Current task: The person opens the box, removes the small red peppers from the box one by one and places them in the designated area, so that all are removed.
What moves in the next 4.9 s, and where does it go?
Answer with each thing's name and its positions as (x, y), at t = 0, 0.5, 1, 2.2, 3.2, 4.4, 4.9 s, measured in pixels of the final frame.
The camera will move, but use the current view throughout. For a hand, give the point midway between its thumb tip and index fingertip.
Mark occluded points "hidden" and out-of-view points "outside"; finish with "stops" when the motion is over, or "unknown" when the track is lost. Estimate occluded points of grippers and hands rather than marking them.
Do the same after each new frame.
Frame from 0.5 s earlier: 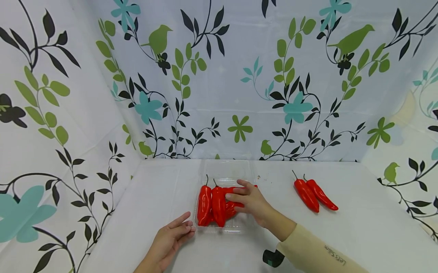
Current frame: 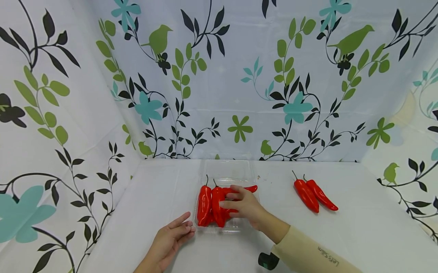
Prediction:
small red pepper: (218, 206) (218, 206) (217, 206) (219, 205) (229, 201) (266, 187) (289, 183)
right hand: (222, 193) (217, 197) (213, 199) (216, 200) (228, 195) (266, 180) (288, 175)

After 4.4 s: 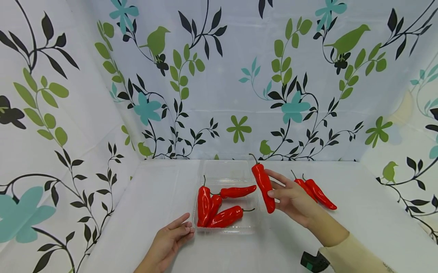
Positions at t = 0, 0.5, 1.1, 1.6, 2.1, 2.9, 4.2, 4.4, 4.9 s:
small red pepper: (264, 187) (286, 182) (313, 179) (326, 181) (333, 187) (329, 193) (325, 195) stops
right hand: (264, 179) (286, 174) (310, 172) (324, 175) (331, 182) (327, 188) (322, 190) (322, 188) (309, 177)

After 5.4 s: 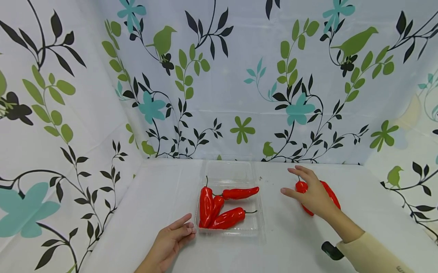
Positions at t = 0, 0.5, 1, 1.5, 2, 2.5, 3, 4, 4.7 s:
right hand: (282, 178) (254, 182) (237, 180) (222, 187) (212, 193) (207, 196) (204, 197) stops

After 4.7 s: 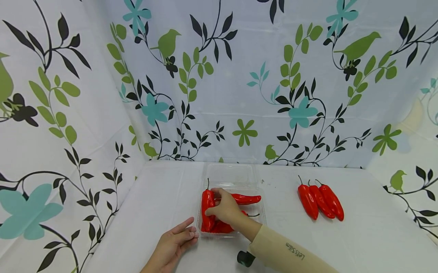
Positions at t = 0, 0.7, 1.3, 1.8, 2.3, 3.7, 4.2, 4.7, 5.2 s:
small red pepper: (207, 209) (210, 208) (218, 205) (228, 206) (247, 208) (299, 227) (303, 229) (306, 230) (307, 230)
right hand: (204, 201) (208, 198) (216, 195) (226, 195) (245, 196) (292, 217) (297, 218) (300, 220) (301, 221)

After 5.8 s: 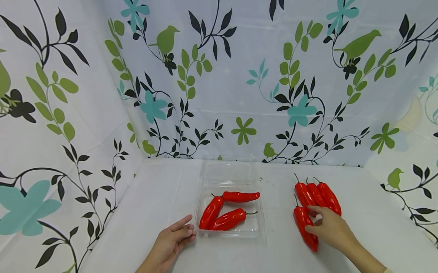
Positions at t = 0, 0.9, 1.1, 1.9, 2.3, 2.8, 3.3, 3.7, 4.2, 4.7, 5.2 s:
small red pepper: (229, 220) (229, 220) (229, 220) (229, 220) (229, 220) (229, 220) (229, 220) (229, 220) (225, 218) (221, 216) (220, 215)
right hand: (302, 218) (264, 200) (252, 197) (245, 186) (244, 190) (244, 196) (245, 200) (243, 201) (234, 200) (231, 198) (228, 199)

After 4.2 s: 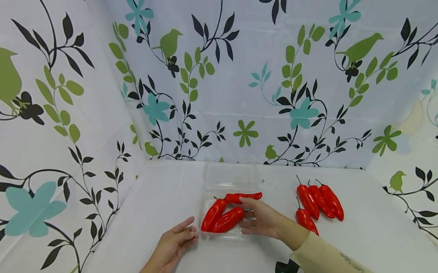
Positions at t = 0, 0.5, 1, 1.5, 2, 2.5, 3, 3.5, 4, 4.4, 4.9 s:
small red pepper: (229, 220) (225, 217) (223, 216) (223, 213) (229, 212) (240, 212) (255, 215) (281, 215) (311, 215) (326, 223) (329, 231)
right hand: (237, 202) (234, 200) (231, 200) (229, 199) (232, 196) (240, 193) (255, 193) (280, 194) (306, 196) (321, 202) (322, 211)

